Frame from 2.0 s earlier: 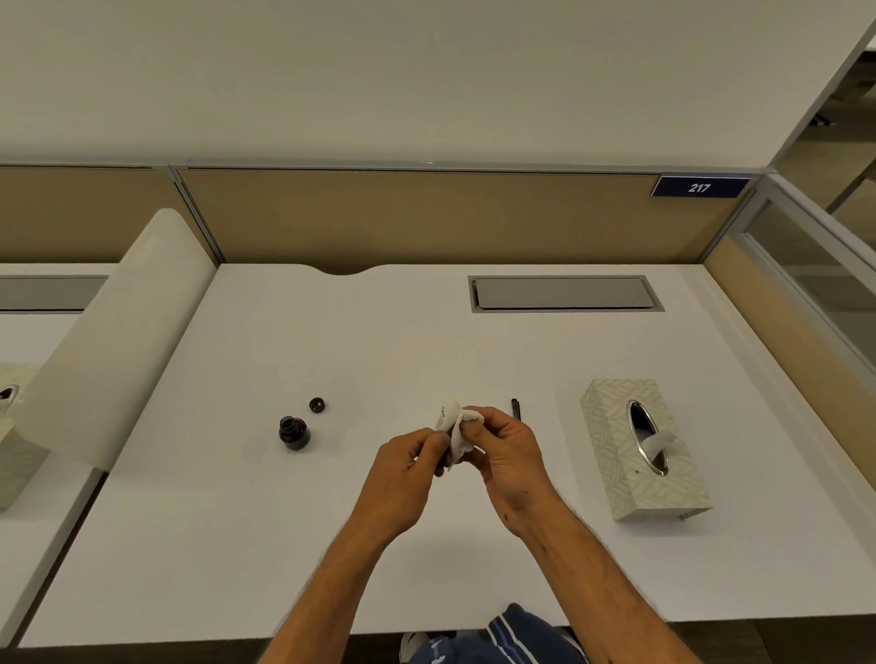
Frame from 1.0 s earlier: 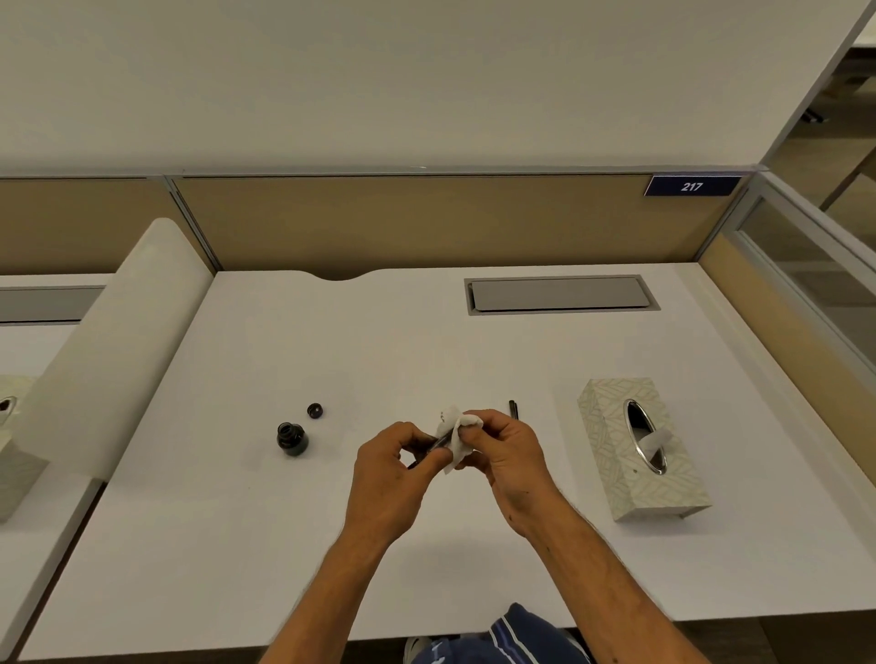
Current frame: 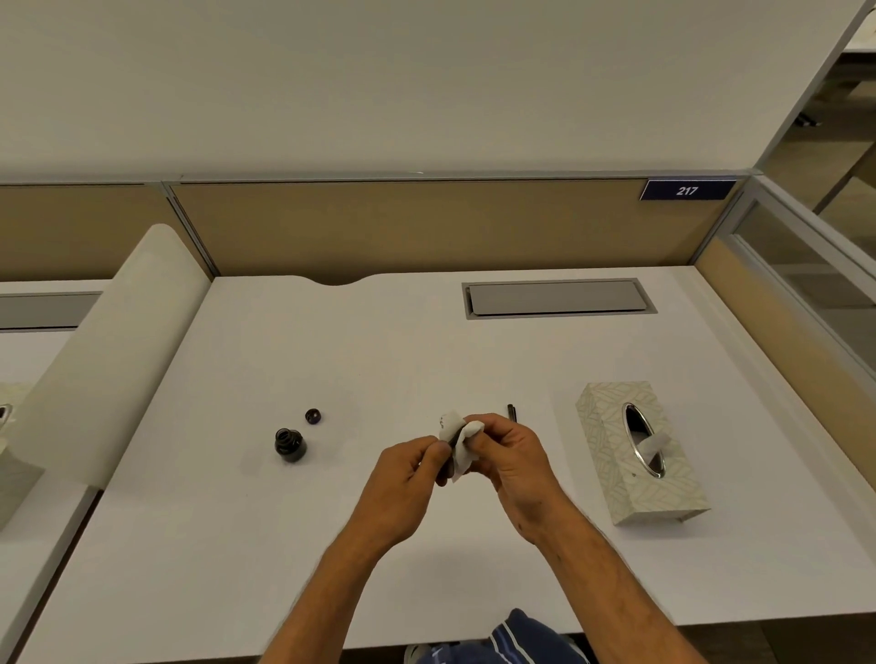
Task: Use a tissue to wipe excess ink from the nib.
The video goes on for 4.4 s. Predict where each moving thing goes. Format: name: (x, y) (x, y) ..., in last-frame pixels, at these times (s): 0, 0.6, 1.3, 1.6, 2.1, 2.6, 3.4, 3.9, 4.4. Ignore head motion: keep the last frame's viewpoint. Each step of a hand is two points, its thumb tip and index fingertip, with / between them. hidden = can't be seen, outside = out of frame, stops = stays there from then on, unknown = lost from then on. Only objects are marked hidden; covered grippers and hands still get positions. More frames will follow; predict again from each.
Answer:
crumpled white tissue: (461, 442) (482, 415) (472, 448) (499, 454) (597, 505) (632, 533) (584, 481) (483, 447) (484, 428)
black pen nib section with red-tipped converter: (446, 463) (433, 441) (451, 464) (475, 473) (576, 503) (617, 538) (536, 520) (470, 451) (443, 420)
left hand: (441, 442)/(449, 480) (423, 439)/(449, 459) (467, 463)/(474, 463) (497, 468)/(500, 466) (574, 505)/(593, 512) (616, 529)/(639, 546) (524, 493)/(560, 519) (459, 428)/(484, 469) (440, 424)/(458, 436)
right hand: (469, 423)/(452, 431) (494, 410)/(480, 404) (481, 443)/(467, 436) (508, 444)/(497, 441) (614, 491)/(587, 482) (636, 513)/(609, 503) (585, 467)/(570, 460) (483, 429)/(461, 425) (491, 414)/(478, 411)

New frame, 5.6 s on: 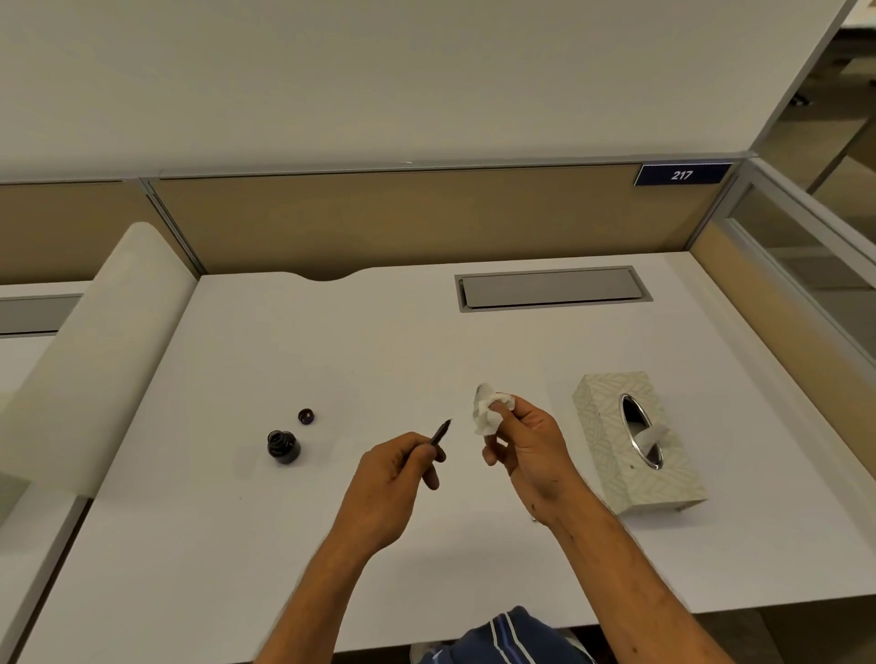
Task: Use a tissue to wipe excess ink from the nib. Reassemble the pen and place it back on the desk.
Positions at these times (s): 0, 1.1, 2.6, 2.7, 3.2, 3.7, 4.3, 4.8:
crumpled white tissue: (489, 409) (503, 416) (476, 410) (473, 408) (453, 406) (438, 440) (441, 456) (447, 458)
black pen nib section with red-tipped converter: (433, 442) (437, 453) (480, 403) (478, 400) (458, 396) (444, 426) (454, 432) (452, 433)
patterned silver pen barrel: (529, 503) (529, 503) (529, 498) (531, 500) (499, 466) (489, 483) (479, 473) (476, 472)
left hand: (426, 444)/(445, 465) (433, 444)/(453, 449) (475, 393)/(487, 395) (473, 391)/(484, 392) (454, 386)/(462, 387) (441, 415)/(452, 414) (443, 426)/(459, 425) (444, 430)/(464, 431)
right hand: (487, 409)/(476, 415) (504, 417)/(510, 409) (523, 478)/(535, 487) (525, 482)/(533, 489) (495, 457)/(490, 452) (480, 473)/(473, 464) (471, 467)/(468, 462) (480, 457)/(456, 466)

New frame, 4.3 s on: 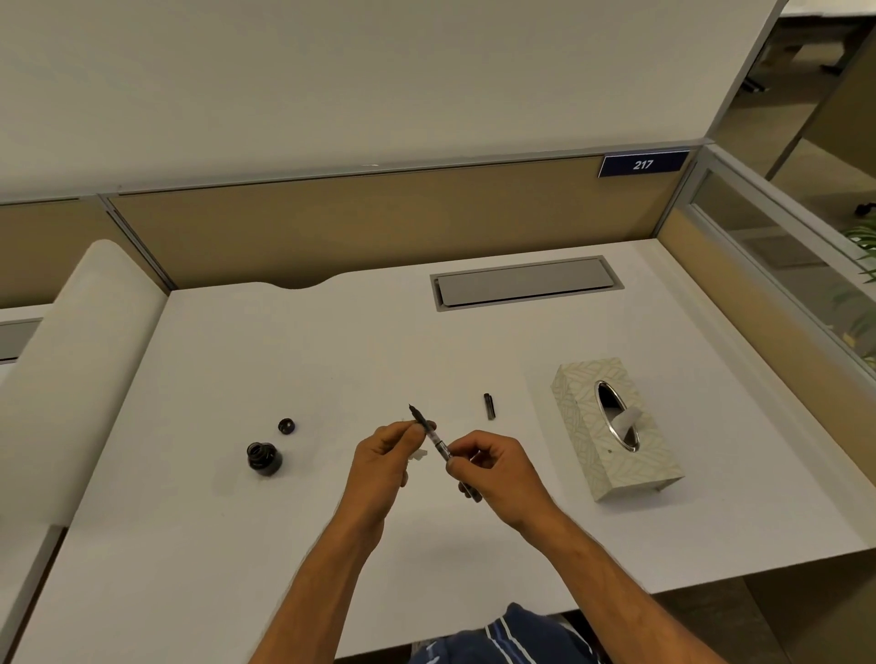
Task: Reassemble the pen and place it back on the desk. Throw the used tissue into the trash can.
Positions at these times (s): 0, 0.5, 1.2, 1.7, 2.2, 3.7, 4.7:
crumpled white tissue: (418, 455) (423, 456) (424, 453) (425, 450) (430, 449) (428, 433) (432, 410)
black pen nib section with red-tipped converter: (428, 430) (427, 431) (426, 430) (427, 428) (431, 429) (434, 413) (480, 441)
patterned silver pen barrel: (457, 468) (454, 468) (453, 461) (453, 458) (450, 456) (455, 442) (489, 465)
left hand: (417, 425)/(434, 422) (418, 429)/(439, 428) (419, 428)/(438, 425) (420, 427)/(438, 424) (424, 428)/(443, 425) (430, 411)/(447, 405) (433, 398)/(445, 382)
right hand: (448, 463)/(445, 459) (456, 453)/(433, 463) (445, 460)/(443, 459) (448, 453)/(447, 452) (446, 450)/(440, 460) (440, 426)/(439, 422) (484, 456)/(489, 450)

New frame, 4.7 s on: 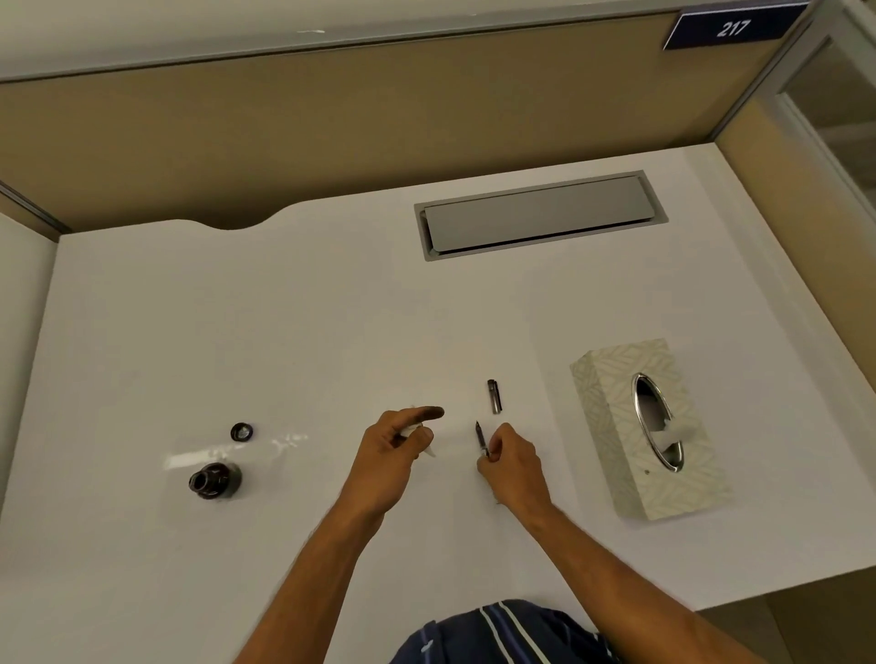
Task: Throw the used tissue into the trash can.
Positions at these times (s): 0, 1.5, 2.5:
crumpled white tissue: (426, 449) outside (710, 661)
patterned silver pen barrel: (494, 476) hidden (488, 493)
left hand: (426, 430)/(442, 407) outside/(596, 645) (697, 649)/(690, 627)
right hand: (489, 463)/(495, 460) outside outside/(714, 660)

